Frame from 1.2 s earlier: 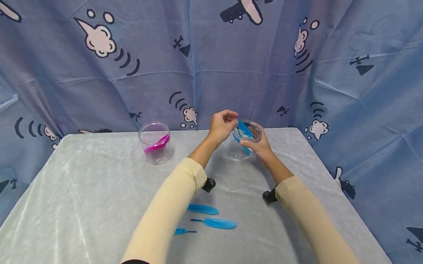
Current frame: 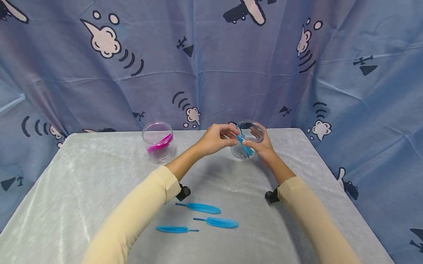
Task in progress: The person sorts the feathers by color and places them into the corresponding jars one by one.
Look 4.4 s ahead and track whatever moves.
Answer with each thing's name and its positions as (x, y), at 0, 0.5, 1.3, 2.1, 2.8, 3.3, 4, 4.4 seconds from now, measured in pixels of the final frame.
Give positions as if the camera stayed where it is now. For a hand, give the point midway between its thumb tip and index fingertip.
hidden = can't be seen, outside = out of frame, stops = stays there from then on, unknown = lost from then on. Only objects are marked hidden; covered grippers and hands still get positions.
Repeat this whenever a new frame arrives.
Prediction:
blue feather: (202, 208) (202, 208) (202, 208) (201, 210) (211, 182) (230, 147) (249, 127) (250, 128)
left hand: (245, 139) (227, 167) (195, 192) (195, 201) (204, 180) (222, 148) (245, 124) (249, 124)

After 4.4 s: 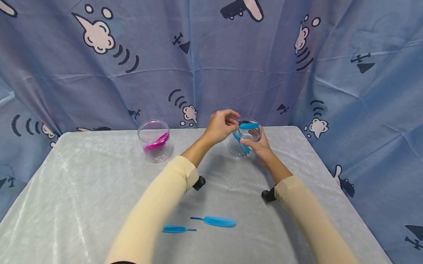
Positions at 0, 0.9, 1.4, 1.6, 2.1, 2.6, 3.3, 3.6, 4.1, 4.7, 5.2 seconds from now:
blue feather: (248, 126) (246, 139) (244, 144) hidden hidden hidden hidden hidden hidden hidden hidden
blue feather: (173, 230) (173, 230) (173, 230) (173, 230) (173, 230) (173, 230) (173, 230) (172, 229) (177, 230) (181, 224) (204, 178)
left hand: (246, 122) (252, 129) (250, 130) (244, 138) (221, 163) (198, 188) (188, 212) (188, 222) (186, 226) (189, 217) (209, 173)

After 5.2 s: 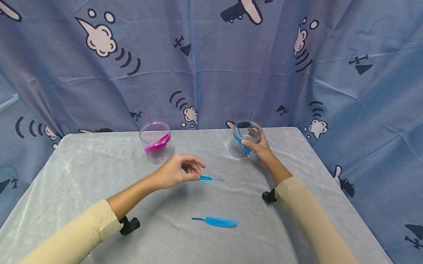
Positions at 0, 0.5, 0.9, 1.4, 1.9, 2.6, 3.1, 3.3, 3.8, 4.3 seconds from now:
blue feather: (205, 178) (227, 147) (235, 132) (242, 127) (242, 127) (243, 138) (243, 144) hidden hidden hidden
left hand: (209, 174) (232, 143) (239, 128) (245, 122) (247, 122) (253, 126) (252, 123) (246, 129) (231, 170) (215, 196)

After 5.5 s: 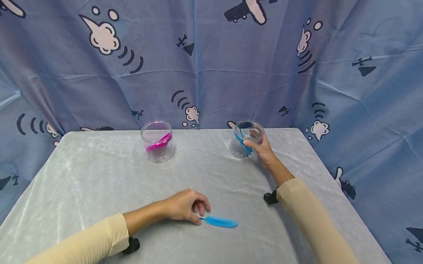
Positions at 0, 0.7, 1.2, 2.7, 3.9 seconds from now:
blue feather: (219, 222) (221, 216) (233, 167) (249, 127) (246, 142)
left hand: (212, 217) (214, 208) (227, 167) (247, 127) (254, 131)

